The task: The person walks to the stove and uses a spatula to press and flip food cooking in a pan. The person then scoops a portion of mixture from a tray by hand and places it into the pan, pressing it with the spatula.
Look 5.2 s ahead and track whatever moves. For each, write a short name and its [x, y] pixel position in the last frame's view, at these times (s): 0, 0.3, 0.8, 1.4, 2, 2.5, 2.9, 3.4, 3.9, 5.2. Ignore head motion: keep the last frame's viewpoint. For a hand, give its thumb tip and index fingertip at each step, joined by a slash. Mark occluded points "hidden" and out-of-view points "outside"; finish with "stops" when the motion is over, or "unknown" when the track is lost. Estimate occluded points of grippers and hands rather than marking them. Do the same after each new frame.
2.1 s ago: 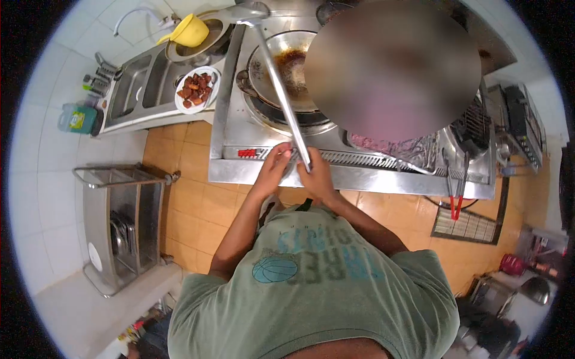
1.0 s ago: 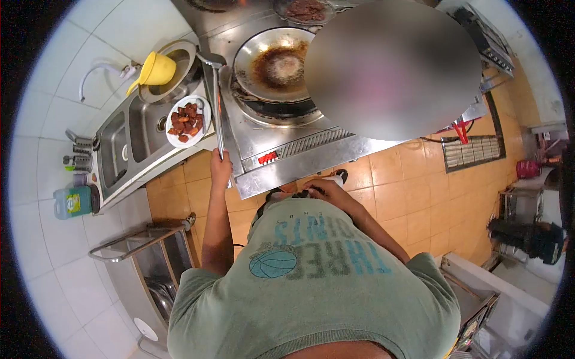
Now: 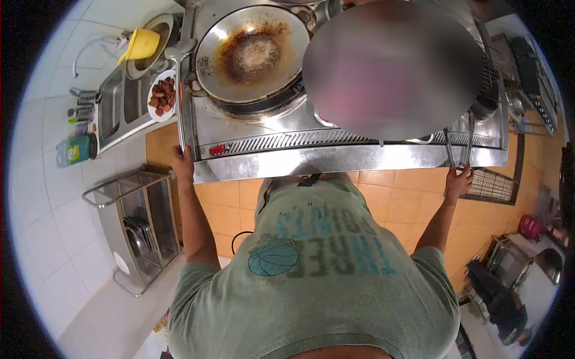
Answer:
long metal spatula: [179, 99] [179, 94] [186, 77] [295, 151] [287, 149] [282, 145] [268, 99] [265, 104] [259, 107] [258, 100]
left hand: [188, 145]/[183, 148] [189, 145]/[183, 148] [215, 130]/[222, 127] [230, 161]/[236, 159] [212, 172]/[210, 174] stops
right hand: [455, 170]/[468, 163] [448, 171]/[465, 157] [261, 165]/[259, 151] [280, 185]/[292, 168] [282, 193]/[293, 180] [280, 174]/[290, 150] [273, 182]/[284, 155] [270, 179]/[280, 152] [263, 183]/[274, 156] [263, 181]/[275, 155]

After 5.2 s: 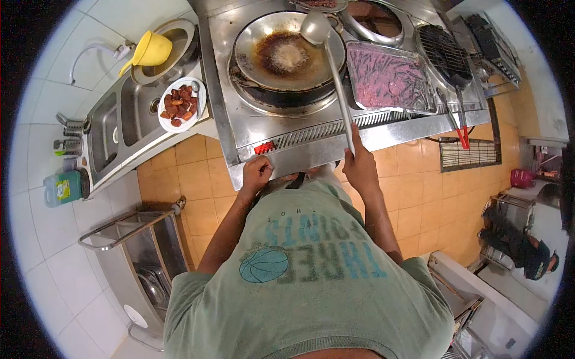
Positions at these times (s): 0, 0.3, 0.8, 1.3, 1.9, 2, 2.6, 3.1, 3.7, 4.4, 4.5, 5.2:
long metal spatula: [336, 78] [325, 79] [340, 80] [340, 83] [333, 77] [338, 76] [331, 78] [334, 72] [348, 65] [345, 63] [348, 67] [358, 70]
left hand: [270, 166]/[267, 167] [270, 166]/[267, 166] [268, 166]/[267, 166] [268, 166]/[267, 167] [271, 165]/[265, 165] [271, 165]/[266, 165] [261, 165]/[259, 166] [230, 163]/[218, 157] [232, 156]/[218, 152] stops
right hand: [346, 153]/[356, 126] [347, 153]/[352, 126] [354, 149]/[362, 123] [355, 148]/[361, 121] [357, 148]/[363, 119] [359, 149]/[363, 120] [358, 145]/[361, 119] [367, 139]/[366, 113] [385, 131]/[382, 106] [390, 135]/[387, 109] [397, 135]/[394, 110] [398, 133]/[395, 108]

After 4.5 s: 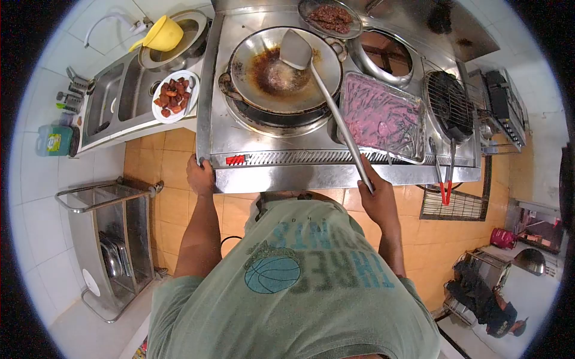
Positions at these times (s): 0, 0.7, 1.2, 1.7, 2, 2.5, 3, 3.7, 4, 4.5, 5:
long metal spatula: [329, 101] [340, 106] [339, 101] [341, 104] [336, 103] [345, 102] [336, 106] [344, 107] [343, 104] [341, 109] [337, 110]
right hand: [361, 181]/[365, 155] [366, 178]/[369, 153] [356, 171]/[362, 146] [353, 175]/[359, 149] [354, 174]/[360, 149] [363, 170]/[366, 147] [359, 173]/[363, 149] [363, 174]/[367, 150] [364, 173]/[368, 149] [363, 176]/[367, 149] [365, 181]/[367, 155]

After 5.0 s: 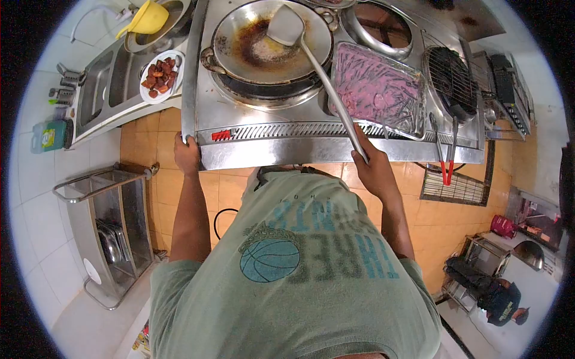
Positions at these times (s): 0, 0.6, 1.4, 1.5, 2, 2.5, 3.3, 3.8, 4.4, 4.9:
long metal spatula: [323, 76] [329, 70] [316, 91] [312, 88] [297, 83] [296, 85] [300, 92] [310, 90] [304, 96] [302, 93]
left hand: [189, 136]/[181, 132] [188, 137]/[180, 133] [321, 128]/[337, 114] [323, 128]/[339, 112] [328, 128]/[334, 120] [322, 135]/[327, 128] [317, 139]/[321, 125] [336, 138]/[330, 132] [334, 136]/[323, 133] [334, 132]/[323, 132]
right hand: [355, 153]/[357, 126] [358, 150]/[361, 124] [344, 142]/[342, 119] [343, 140]/[342, 117] [329, 145]/[332, 126] [324, 152]/[326, 131] [320, 175]/[315, 157] [323, 166]/[333, 166] [315, 165]/[324, 165] [318, 179]/[321, 167]

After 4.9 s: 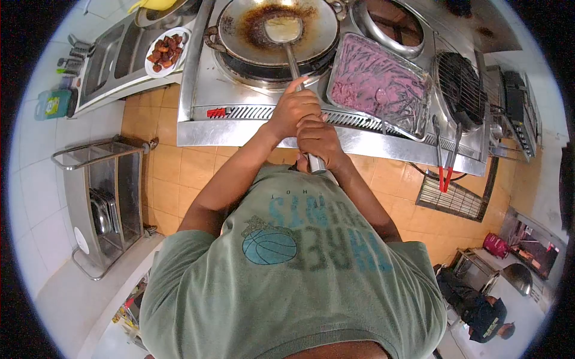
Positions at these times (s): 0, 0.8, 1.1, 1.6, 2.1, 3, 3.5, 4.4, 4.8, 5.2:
long metal spatula: [295, 74] [294, 73] [293, 70] [295, 72] [296, 72] [297, 74] [301, 74] [307, 73] [321, 75] [330, 83]
left hand: [325, 117]/[314, 116] [322, 118]/[311, 117] [319, 119]/[313, 114] [285, 110]/[285, 95] [297, 103]/[310, 115] [307, 111]/[312, 112] [310, 112]/[311, 112] [319, 106]/[323, 104] [332, 112]/[341, 108] [334, 115]/[345, 111]
right hand: [301, 162]/[306, 150] [296, 161]/[302, 150] [297, 164]/[304, 151] [295, 166]/[304, 154] [297, 156]/[294, 148] [297, 158]/[294, 150] [298, 160]/[303, 153] [310, 172]/[309, 154] [320, 171]/[327, 166] [328, 192]/[335, 177]

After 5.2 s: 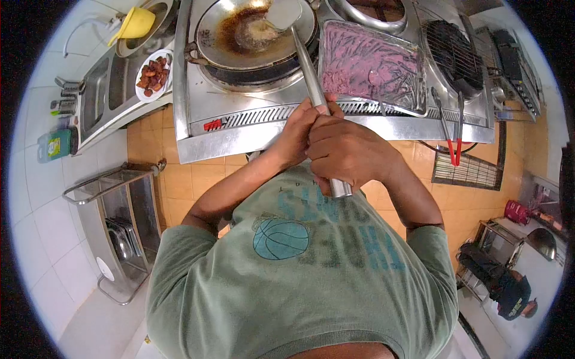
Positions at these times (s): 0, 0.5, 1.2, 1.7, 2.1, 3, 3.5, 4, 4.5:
long metal spatula: [309, 74] [299, 69] [272, 71] [271, 67] stops
left hand: [321, 105]/[332, 99] [304, 99]/[322, 95] [291, 102]/[296, 100] [295, 102]/[298, 104] [290, 106]/[302, 106] [286, 108]/[292, 111] [287, 105]/[291, 111] [289, 106]/[293, 107] [287, 101]/[292, 108]
right hand: [328, 186]/[332, 170] [315, 171]/[310, 156] [285, 151]/[292, 149] [281, 148]/[290, 147] [283, 154]/[286, 149] [280, 158]/[285, 152] [284, 163]/[283, 150] [282, 156]/[284, 149] [281, 151]/[286, 148]

